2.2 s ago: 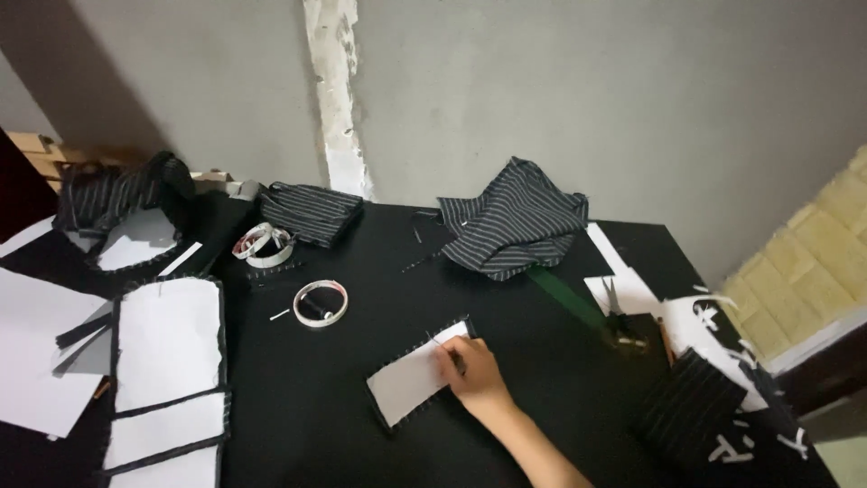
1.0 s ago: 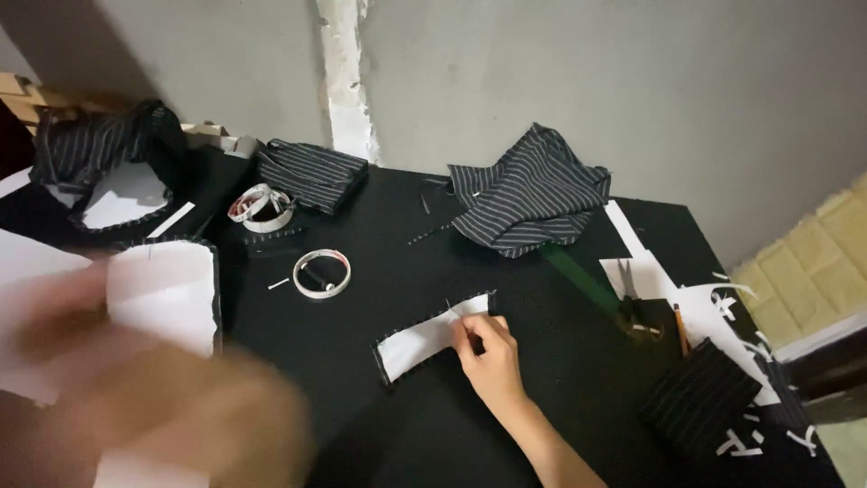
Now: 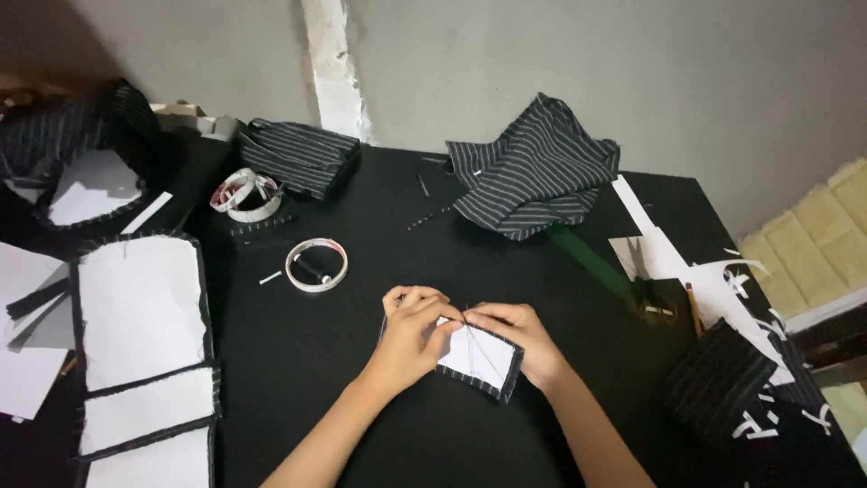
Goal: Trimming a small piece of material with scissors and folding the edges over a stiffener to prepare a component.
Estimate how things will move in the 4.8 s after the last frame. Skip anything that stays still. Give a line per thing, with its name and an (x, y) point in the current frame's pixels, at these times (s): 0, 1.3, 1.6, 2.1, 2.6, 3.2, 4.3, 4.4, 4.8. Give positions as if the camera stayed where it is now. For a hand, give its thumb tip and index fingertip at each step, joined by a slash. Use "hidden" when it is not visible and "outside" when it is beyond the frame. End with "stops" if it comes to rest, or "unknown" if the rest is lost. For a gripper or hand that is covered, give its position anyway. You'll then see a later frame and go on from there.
small white stiffener panel edged with striped fabric: (455, 351) (444, 352) (445, 354) (449, 355) (448, 360) (446, 370) (436, 327) (439, 331) (440, 348)
left hand: (460, 323)/(460, 326) (448, 322)/(450, 322) (447, 322)/(452, 322) (447, 325)/(453, 323) (447, 328)/(452, 327) (453, 332)/(453, 334) (427, 303)/(433, 305) (433, 307)/(437, 308) (441, 321)/(443, 319)
right hand: (470, 318)/(462, 319) (477, 302)/(473, 297) (464, 316)/(461, 316) (466, 316)/(461, 319) (465, 318)/(461, 323) (462, 326)/(461, 332) (519, 286)/(519, 285) (487, 301)/(488, 301) (456, 323)/(454, 329)

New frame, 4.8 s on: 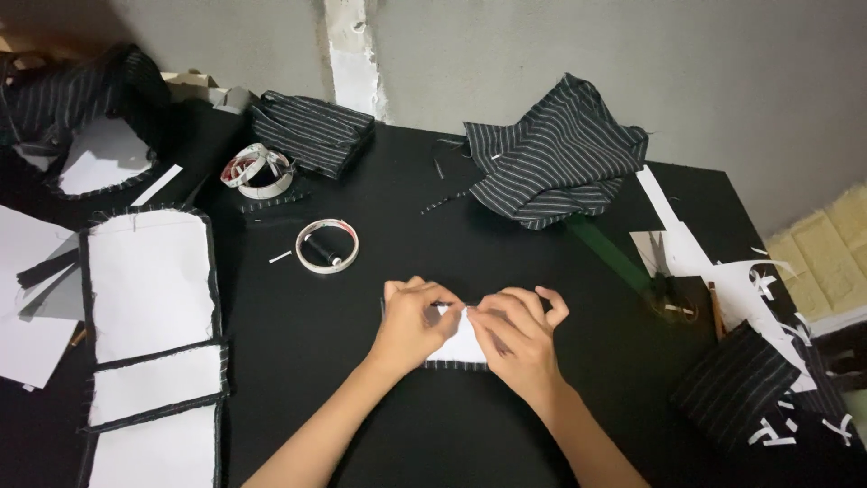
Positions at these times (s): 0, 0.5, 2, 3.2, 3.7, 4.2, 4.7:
small white stiffener panel edged with striped fabric: (457, 339) (360, 263) (469, 323) (451, 305) (479, 342) (410, 295) (459, 333)
left hand: (458, 311)/(460, 309) (345, 247)/(349, 248) (469, 310)/(470, 307) (444, 285)/(445, 288) (475, 314)/(478, 311) (411, 274)/(415, 273) (454, 299)/(459, 303)
right hand: (474, 314)/(473, 320) (713, 288)/(720, 292) (482, 317)/(477, 306) (565, 277)/(545, 275) (508, 297)/(505, 305) (764, 315)/(764, 322) (567, 273)/(577, 267)

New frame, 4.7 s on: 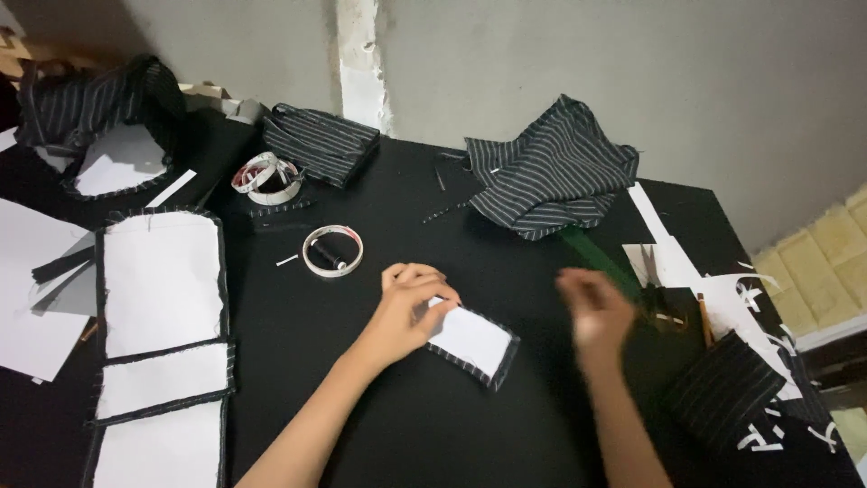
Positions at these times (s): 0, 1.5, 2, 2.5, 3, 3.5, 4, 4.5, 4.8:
small white stiffener panel edged with striped fabric: (457, 336) (464, 373) (463, 383) (460, 331) (439, 311) (386, 266) (462, 320) (469, 325) (467, 325)
sewing needle with dark thread: hidden (474, 332) (480, 344) hidden hidden hidden (466, 306) stops
left hand: (453, 304)/(457, 307) (469, 334)/(468, 336) (474, 347)/(475, 342) (453, 304)/(456, 305) (427, 289)/(432, 290) (367, 252)/(372, 253) (451, 297)/(454, 295) (462, 305)/(463, 302) (467, 311)/(468, 308)
right hand: (560, 281)/(570, 276) (479, 333)/(477, 335) (481, 341)/(478, 300) (499, 305)/(495, 307) (529, 299)/(529, 306) (726, 305)/(724, 301) (474, 325)/(472, 314) (479, 316)/(476, 306) (478, 319)/(475, 311)

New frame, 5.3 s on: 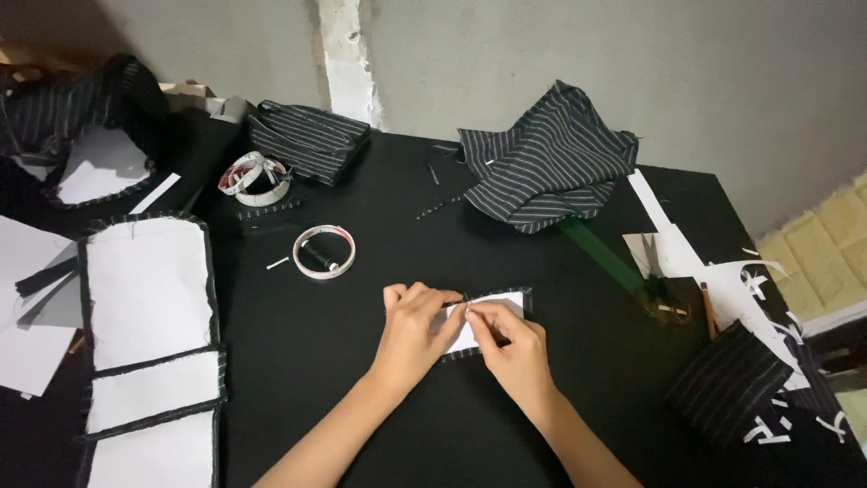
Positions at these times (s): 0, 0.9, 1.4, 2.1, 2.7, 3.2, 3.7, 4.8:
small white stiffener panel edged with striped fabric: (462, 328) (379, 256) (466, 354) (425, 303) (435, 320) (467, 352) (465, 356) (464, 360)
left hand: (463, 309)/(462, 302) (360, 246)/(361, 247) (470, 322)/(467, 322) (414, 275)/(419, 272) (428, 293)/(433, 288) (463, 315)/(466, 312) (463, 320)/(467, 316) (464, 322)/(468, 319)
right hand: (470, 318)/(470, 318) (531, 283)/(503, 281) (475, 318)/(470, 315) (675, 276)/(670, 276) (637, 271)/(642, 265) (483, 324)/(482, 307) (478, 331)/(476, 316) (482, 331)/(479, 317)

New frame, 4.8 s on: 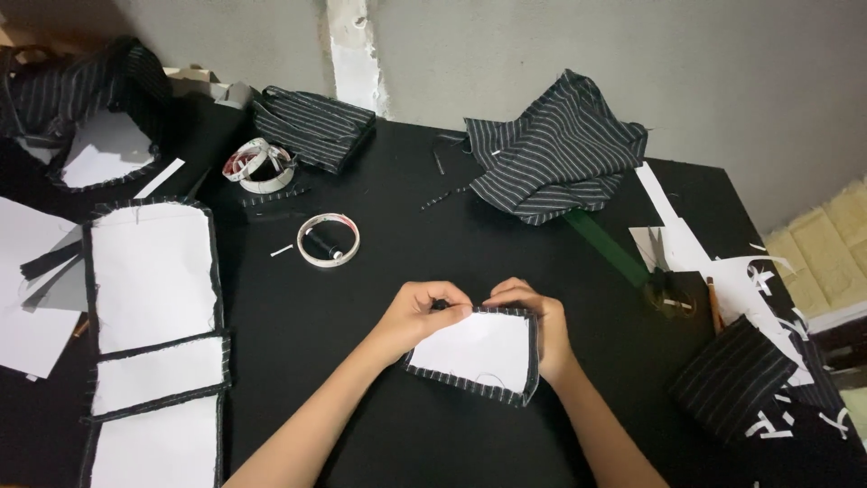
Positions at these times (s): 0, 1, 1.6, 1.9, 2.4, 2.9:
small white stiffener panel edged with striped fabric: (470, 350) (465, 324) (410, 270) (383, 256) (477, 318) (479, 320)
left hand: (471, 312)/(474, 309) (462, 294)/(463, 293) (392, 254)/(395, 254) (366, 241)/(369, 244) (463, 297)/(464, 290) (469, 301)/(470, 295)
right hand: (488, 322)/(485, 308) (478, 306)/(474, 297) (627, 265)/(620, 273) (712, 285)/(721, 275) (475, 311)/(473, 303) (483, 306)/(476, 301)

